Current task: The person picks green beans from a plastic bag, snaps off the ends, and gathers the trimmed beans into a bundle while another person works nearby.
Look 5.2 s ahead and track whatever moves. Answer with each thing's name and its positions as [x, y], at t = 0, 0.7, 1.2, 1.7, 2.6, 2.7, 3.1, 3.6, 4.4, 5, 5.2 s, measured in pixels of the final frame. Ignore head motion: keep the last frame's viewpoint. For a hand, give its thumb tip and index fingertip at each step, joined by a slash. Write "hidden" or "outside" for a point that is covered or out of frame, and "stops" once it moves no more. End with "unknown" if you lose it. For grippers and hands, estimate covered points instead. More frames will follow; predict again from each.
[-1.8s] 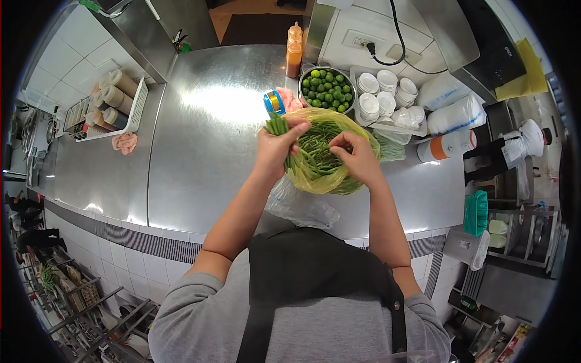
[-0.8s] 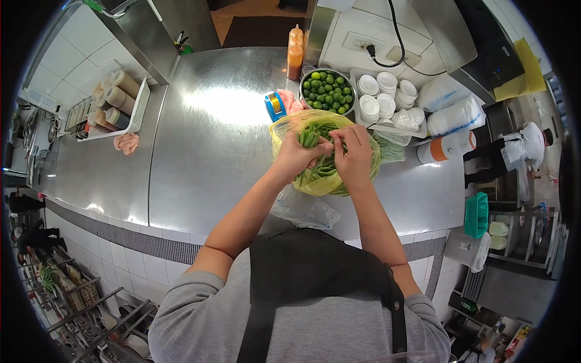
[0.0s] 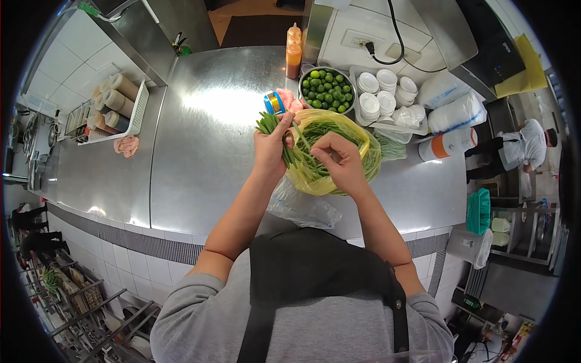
bundle of green beans: [274, 132] [275, 137] [296, 139] [299, 141] [277, 138] [278, 139] [284, 137] [311, 144] [279, 132] [279, 132] [282, 137]
left hand: [289, 115]/[291, 116] [288, 117]/[284, 126] [322, 137]/[319, 134] [325, 144]/[323, 141] [284, 117]/[290, 119] [282, 115]/[288, 121] [307, 131]/[303, 130] [333, 153]/[328, 147] [295, 116]/[297, 112] [293, 116]/[295, 112] [287, 115]/[289, 112]
right hand: [313, 153]/[315, 152] [324, 153]/[327, 144] [325, 148]/[330, 147] [336, 133]/[342, 133] [334, 142]/[334, 131] [323, 162]/[320, 150] [328, 148]/[328, 135] [341, 132]/[343, 124] [322, 152]/[318, 148] [324, 155]/[328, 155] [315, 171]/[316, 166]

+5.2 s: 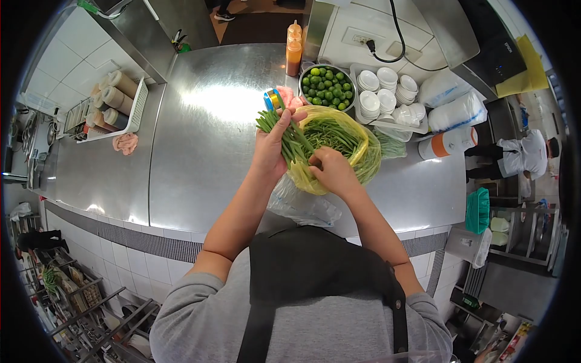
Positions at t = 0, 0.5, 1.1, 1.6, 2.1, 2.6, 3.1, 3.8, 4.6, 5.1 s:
bundle of green beans: [282, 134] [304, 140] [295, 134] [278, 129] [286, 134] [298, 138] [299, 139] [286, 134] [273, 136] [297, 139]
left hand: [287, 112]/[289, 109] [326, 145]/[323, 139] [319, 135]/[315, 133] [301, 122]/[297, 120] [304, 129]/[304, 127] [325, 150]/[320, 143] [322, 150]/[315, 143] [311, 127]/[306, 128] [277, 116]/[282, 117] [323, 147]/[318, 137]
right hand: [315, 168]/[316, 163] [334, 139]/[332, 133] [335, 143]/[337, 136] [327, 146]/[328, 142] [315, 160]/[313, 156] [331, 146]/[332, 147] [334, 149]/[337, 145] [337, 138]/[336, 132] [325, 153]/[325, 151] [330, 139]/[330, 138]

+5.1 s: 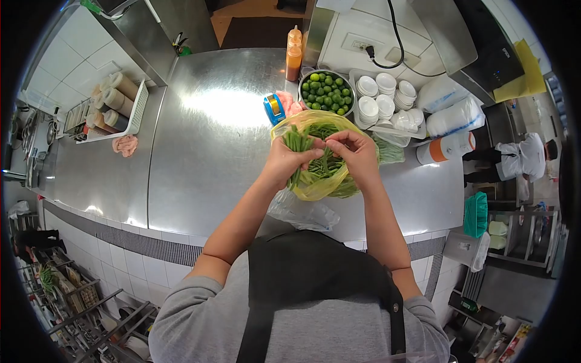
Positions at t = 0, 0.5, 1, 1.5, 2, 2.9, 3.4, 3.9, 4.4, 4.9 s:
bundle of green beans: [297, 144] [303, 146] [277, 136] [279, 140] [299, 149] [313, 150] [275, 135] [265, 135] [273, 139] [286, 145]
left hand: [322, 153]/[317, 142] [324, 155]/[319, 151] [294, 124]/[293, 120] [282, 119]/[287, 117] [324, 150]/[320, 141] [332, 152]/[327, 143] [290, 118]/[290, 117] [276, 115]/[275, 115] [277, 118]/[282, 123] [307, 137]/[302, 135]
right hand: [329, 144]/[329, 143] [338, 140]/[346, 141] [323, 158]/[322, 166] [324, 169]/[326, 168] [339, 151]/[341, 149] [334, 145]/[336, 143] [332, 148]/[333, 149] [310, 157]/[312, 158] [325, 156]/[326, 156] [330, 166]/[328, 161]

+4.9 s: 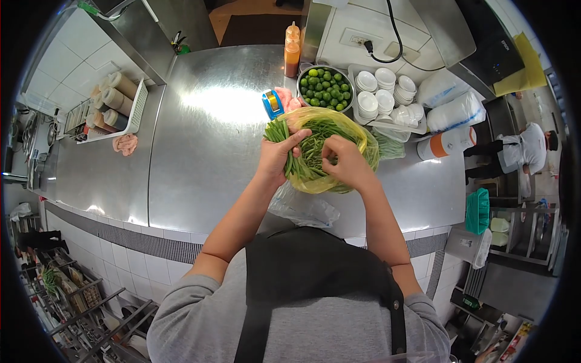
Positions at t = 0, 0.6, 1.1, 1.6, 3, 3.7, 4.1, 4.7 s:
bundle of green beans: [283, 141] [307, 148] [276, 135] [268, 134] [300, 142] [281, 134] [289, 138] [281, 140]
left hand: [304, 132]/[299, 130] [329, 158]/[325, 153] [292, 121]/[289, 122] [283, 119]/[282, 122] [323, 154]/[316, 145] [292, 123]/[290, 124] [305, 128]/[304, 128] [292, 123]/[292, 126]
right hand: [328, 161]/[326, 156] [332, 137]/[334, 138] [325, 147]/[326, 151] [312, 155]/[316, 155] [325, 143]/[326, 138] [310, 154]/[311, 156] [314, 168]/[313, 170] [333, 131]/[334, 123]

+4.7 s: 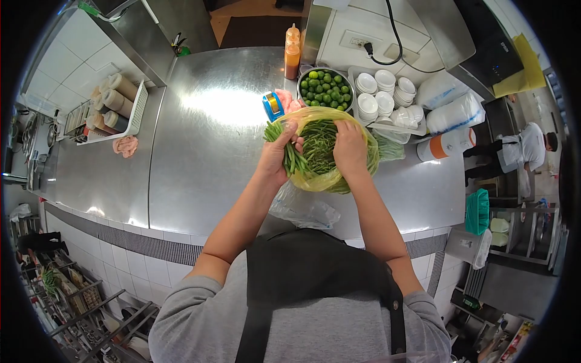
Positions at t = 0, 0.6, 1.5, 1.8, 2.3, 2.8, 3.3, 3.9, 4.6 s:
bundle of green beans: [282, 142] [303, 143] [287, 140] [285, 139] [283, 140] [286, 143] [292, 145] [299, 144] [278, 137]
left hand: [293, 125]/[293, 129] [328, 151]/[325, 141] [309, 135]/[307, 130] [306, 132]/[304, 128] [293, 124]/[293, 124] [291, 124]/[294, 127] [309, 133]/[305, 134] [322, 147]/[317, 139] [294, 124]/[291, 121]
right hand: [334, 133]/[334, 125] [331, 143]/[332, 137] [339, 141]/[338, 147] [319, 148]/[321, 152] [310, 166]/[313, 163] [345, 147]/[342, 140] [340, 147]/[345, 143] [331, 143]/[333, 144] [325, 147]/[324, 157]

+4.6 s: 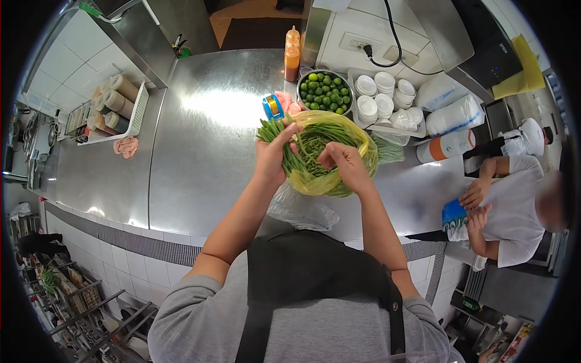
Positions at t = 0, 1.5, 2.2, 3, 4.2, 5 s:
bundle of green beans: [277, 139] [294, 149] [305, 144] [277, 142] [301, 139] [284, 139]
left hand: [293, 126]/[290, 123] [312, 138]/[312, 136] [325, 152]/[321, 144] [286, 124]/[288, 125] [325, 145]/[321, 133] [301, 132]/[297, 125]
right hand: [324, 149]/[322, 159] [346, 148]/[353, 149] [329, 147]/[330, 146] [296, 190]/[295, 187] [327, 132]/[324, 128] [325, 153]/[329, 157]

